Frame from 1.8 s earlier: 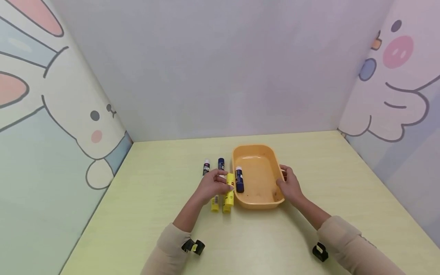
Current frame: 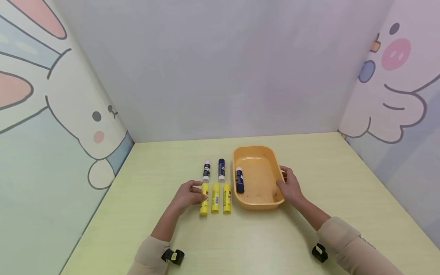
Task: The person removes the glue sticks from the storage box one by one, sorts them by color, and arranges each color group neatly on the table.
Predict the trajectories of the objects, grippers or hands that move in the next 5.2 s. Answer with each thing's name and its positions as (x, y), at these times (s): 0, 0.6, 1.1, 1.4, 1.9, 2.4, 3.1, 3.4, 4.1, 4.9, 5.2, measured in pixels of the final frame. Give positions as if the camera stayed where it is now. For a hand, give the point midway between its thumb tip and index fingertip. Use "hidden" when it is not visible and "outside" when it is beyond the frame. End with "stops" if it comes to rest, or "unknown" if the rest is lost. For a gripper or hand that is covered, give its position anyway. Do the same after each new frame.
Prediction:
yellow glue stick: (204, 199) (195, 198) (189, 198) (188, 199) (187, 199) (187, 199) (187, 199) (187, 199) (191, 200) (190, 198) (188, 198)
left hand: (204, 192) (194, 192) (187, 192) (187, 193) (186, 193) (186, 193) (186, 194) (186, 194) (188, 195) (186, 194) (184, 195)

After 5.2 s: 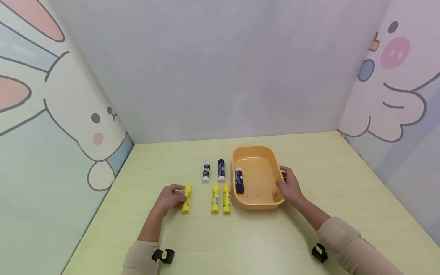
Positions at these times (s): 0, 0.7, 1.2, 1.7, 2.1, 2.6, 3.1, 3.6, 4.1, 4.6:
left hand: (184, 195) (184, 195) (184, 194) (189, 182) (199, 174) (214, 172) (225, 170) (240, 166) (252, 163) (257, 165)

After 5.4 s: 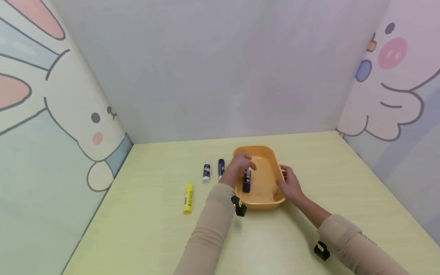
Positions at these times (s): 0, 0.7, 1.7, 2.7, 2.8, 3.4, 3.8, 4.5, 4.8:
dark blue glue stick with white end: (247, 180) (250, 180) (255, 177) (256, 176) (255, 177) (246, 178) (236, 178) (210, 173) (203, 171)
left hand: (255, 164) (258, 170) (261, 172) (259, 168) (257, 168) (247, 168) (236, 168) (209, 165) (202, 163)

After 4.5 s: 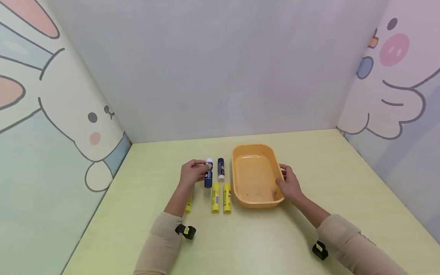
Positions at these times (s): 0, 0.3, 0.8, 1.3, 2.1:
dark blue glue stick with white end: (208, 173) (202, 171) (192, 168) (187, 169) (188, 170)
left hand: (208, 165) (200, 163) (191, 160) (185, 162) (186, 165)

